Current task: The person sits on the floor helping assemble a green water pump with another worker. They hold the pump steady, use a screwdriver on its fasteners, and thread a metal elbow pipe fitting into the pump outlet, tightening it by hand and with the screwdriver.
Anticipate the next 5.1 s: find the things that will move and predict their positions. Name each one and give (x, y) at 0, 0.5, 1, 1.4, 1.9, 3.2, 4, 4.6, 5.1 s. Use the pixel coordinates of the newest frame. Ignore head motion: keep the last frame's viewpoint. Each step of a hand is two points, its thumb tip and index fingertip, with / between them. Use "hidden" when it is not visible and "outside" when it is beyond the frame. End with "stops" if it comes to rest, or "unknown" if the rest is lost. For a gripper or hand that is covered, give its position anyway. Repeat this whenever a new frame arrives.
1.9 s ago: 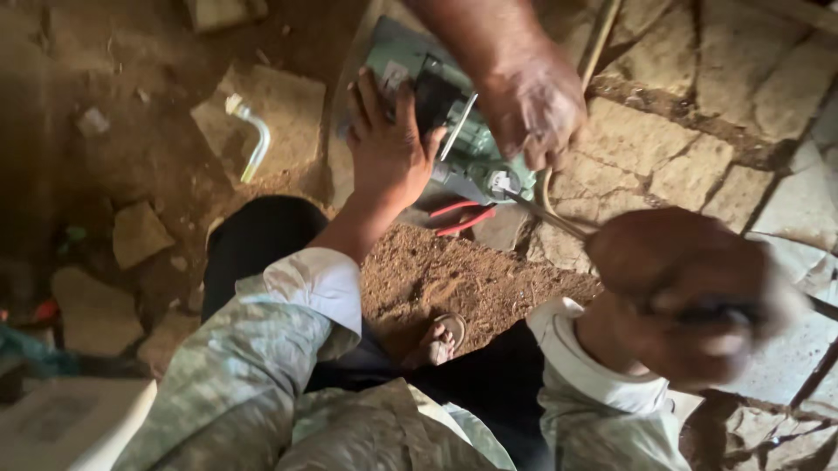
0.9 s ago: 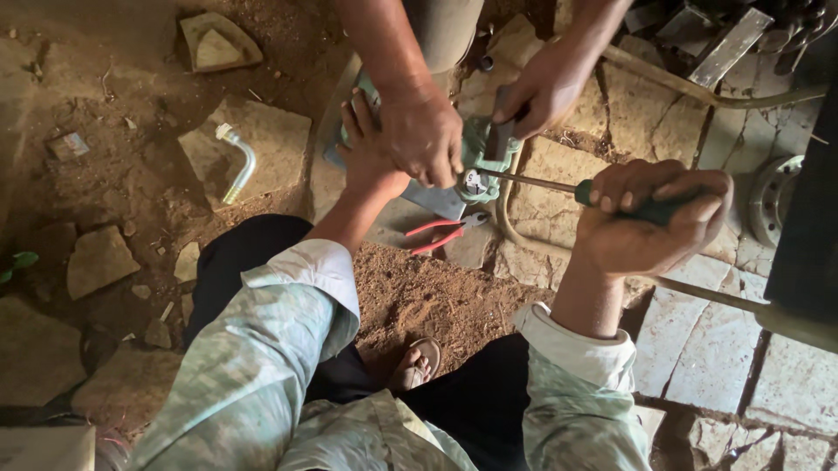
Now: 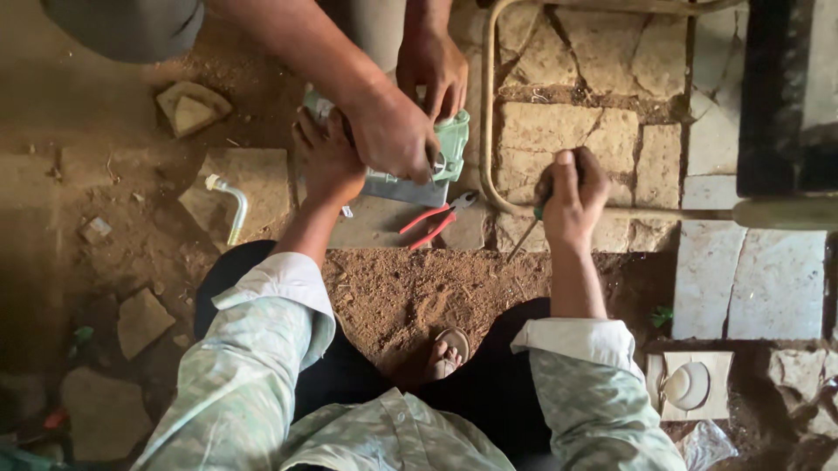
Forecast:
green-handled screwdriver: (540, 213) (544, 205) (535, 206) (540, 223) (545, 223) (476, 289) stops
metal elbow pipe fitting: (241, 201) (241, 201) (241, 201) (241, 201) (241, 201) (241, 201) (241, 201) (240, 199) (455, 213)
left hand: (367, 134)/(336, 93) (367, 125)/(333, 86) (364, 128)/(332, 89) (369, 135)/(334, 85) (371, 134)/(333, 88) (379, 148)/(346, 100) (287, 288)/(272, 289) (265, 207)/(242, 208) (468, 257)/(437, 234)
right hand: (567, 151)/(554, 175) (559, 134)/(550, 162) (516, 148)/(524, 157) (499, 170)/(514, 171) (502, 169)/(517, 171) (490, 185)/(498, 165) (482, 199)/(489, 188) (523, 239)/(531, 227) (467, 188)/(460, 175)

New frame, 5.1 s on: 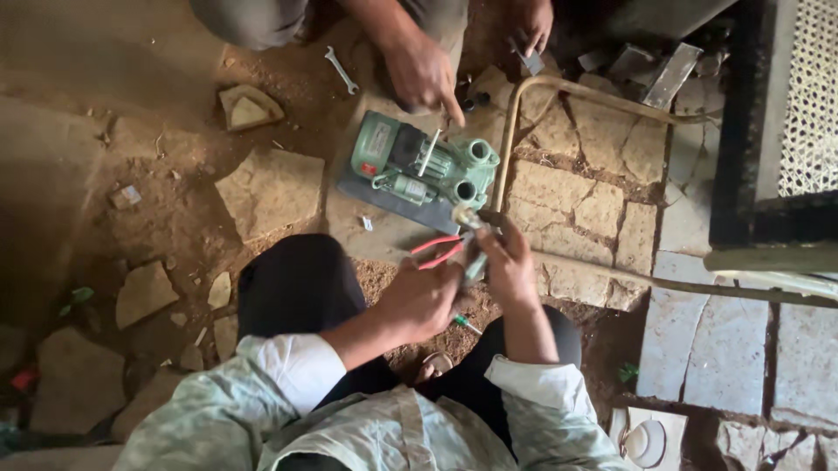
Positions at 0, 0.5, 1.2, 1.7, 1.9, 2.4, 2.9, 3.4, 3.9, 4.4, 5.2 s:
green-handled screwdriver: (466, 323) (466, 323) (466, 323) (466, 323) (466, 323) (466, 323) (466, 323) (450, 316) (474, 285) (495, 233) (593, 221)
metal elbow pipe fitting: (483, 239) (559, 241) (543, 235) (537, 233) (537, 240) (529, 240) (525, 233) (530, 244) stops
left hand: (478, 282)/(454, 258) (450, 223)/(449, 196) (488, 189)/(473, 153) (470, 189)/(470, 151) (451, 232)/(452, 196) (401, 274)/(393, 243) (410, 266)/(400, 235) (411, 268)/(399, 245) (433, 277)/(417, 262) (462, 285)/(451, 277) (436, 208)/(420, 201)
right hand: (482, 226)/(475, 215) (538, 235)/(541, 225) (521, 224)/(523, 216) (515, 232)/(518, 219) (518, 247)/(526, 248) (532, 256)/(532, 249) (511, 260)/(520, 249) (438, 337)/(449, 323) (470, 308)/(474, 291) (466, 266)/(468, 244) (536, 227)/(531, 219)

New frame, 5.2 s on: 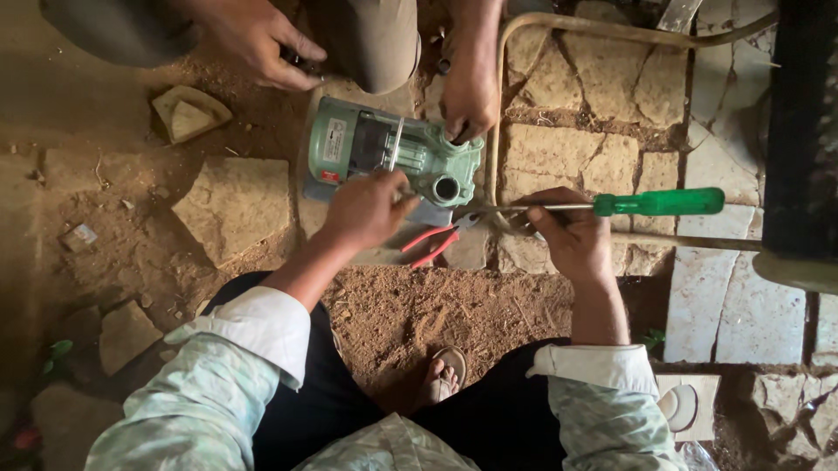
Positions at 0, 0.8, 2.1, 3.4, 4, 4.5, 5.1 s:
green-handled screwdriver: (602, 205) (584, 184) (470, 231) stops
metal elbow pipe fitting: (522, 225) (522, 225) (557, 238) (449, 193) (421, 192) (412, 193) (474, 204)
left hand: (416, 197)/(398, 190) (378, 165)/(342, 119) (367, 176)/(332, 124) (415, 151)/(382, 110) (417, 153)/(384, 112) (418, 155)/(384, 112) (408, 175)/(387, 114)
right hand: (534, 210)/(527, 201) (542, 208)/(544, 211) (490, 230)/(507, 219) (520, 184)/(510, 150) (486, 190)/(476, 172) (478, 191)/(470, 175) (474, 170)/(492, 166)

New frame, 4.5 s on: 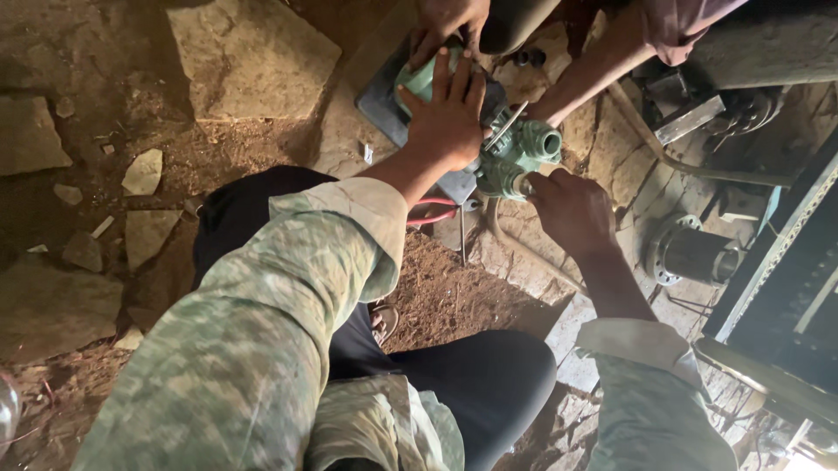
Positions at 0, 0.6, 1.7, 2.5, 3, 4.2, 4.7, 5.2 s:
metal elbow pipe fitting: (537, 186) (546, 213) (560, 173) (546, 198) hidden (546, 129) (525, 179) (538, 178)
left hand: (488, 132)/(478, 71) (477, 147)/(497, 82) (510, 194)/(523, 143) (485, 177)/(502, 103) (473, 163)/(488, 107) (463, 172)/(476, 110) (455, 178)/(474, 117) (470, 181)/(484, 116)
right hand: (527, 196)/(528, 179) (521, 172)/(532, 176) (561, 192)/(578, 111) (513, 239)/(551, 204) (481, 127)/(482, 158) (518, 196)/(525, 131) (509, 209)/(549, 172) (522, 196)/(553, 162)

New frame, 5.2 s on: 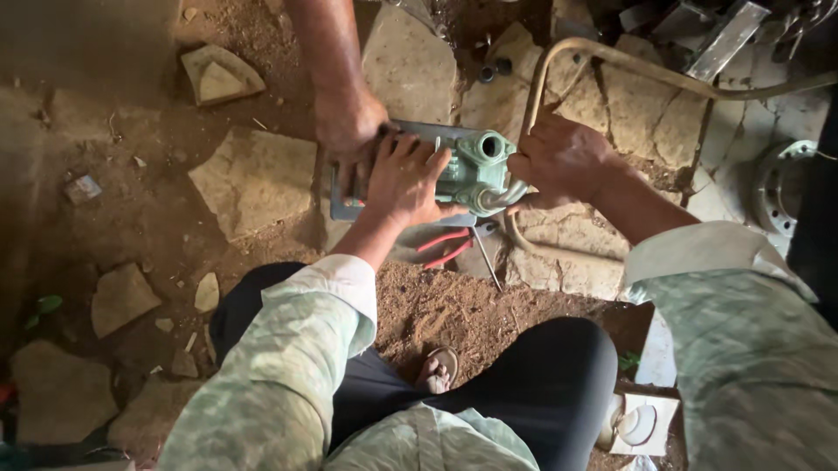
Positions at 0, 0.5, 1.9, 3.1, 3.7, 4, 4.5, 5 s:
green-handled screwdriver: (477, 237) (477, 237) (477, 237) (477, 237) (514, 270) (494, 309) (589, 311) (643, 261)
metal elbow pipe fitting: (516, 190) (519, 205) (525, 218) (529, 212) stops
left hand: (460, 213)/(446, 151) (450, 219)/(441, 162) (448, 224)/(446, 164) (454, 223)/(445, 161) (449, 207)/(445, 140) (475, 306)/(458, 297) (520, 286)/(512, 255) (445, 220)/(446, 140)
right hand: (517, 209)/(537, 165) (496, 223)/(547, 198) (502, 238)/(556, 227) (513, 221)/(501, 228) (548, 291)/(538, 287) (510, 310)/(507, 295) (564, 312)/(569, 302) (611, 250)/(631, 253)

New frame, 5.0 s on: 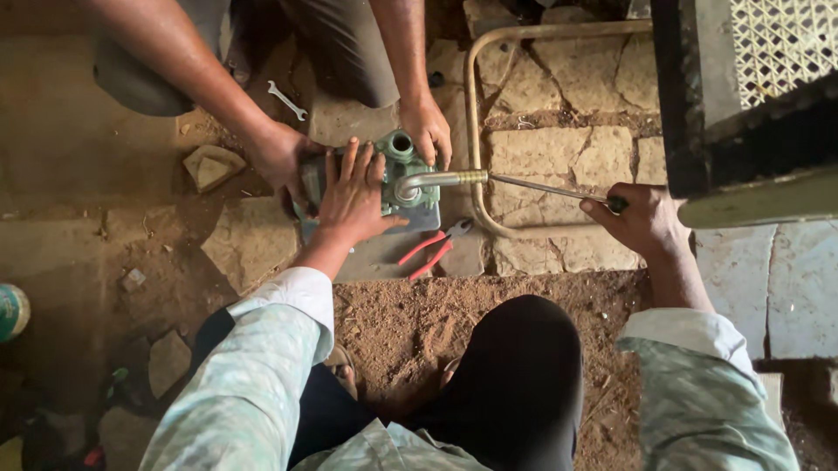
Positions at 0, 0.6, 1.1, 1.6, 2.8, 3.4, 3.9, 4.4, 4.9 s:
green-handled screwdriver: (602, 201) (573, 188) (573, 209) (530, 323) (452, 321) (366, 332) (358, 294) (352, 306) (346, 296)
metal elbow pipe fitting: (439, 179) (440, 182) (437, 186) (436, 214) (411, 210) (418, 228) (406, 199) (406, 197) (399, 193)
left hand: (404, 224)/(378, 151) (432, 173)/(402, 126) (439, 175)/(406, 142) (444, 175)/(408, 146) (375, 201)/(345, 154) (382, 210)/(351, 152) (342, 275)/(326, 236) (356, 321)/(351, 308) (351, 314)/(340, 293)
right hand: (584, 206)/(613, 204) (554, 200)/(587, 199) (565, 221)/(601, 224) (529, 340)/(536, 344) (462, 325)/(455, 351) (359, 315)/(351, 338) (357, 247)/(349, 276) (404, 245)/(414, 225) (380, 180)/(401, 158)

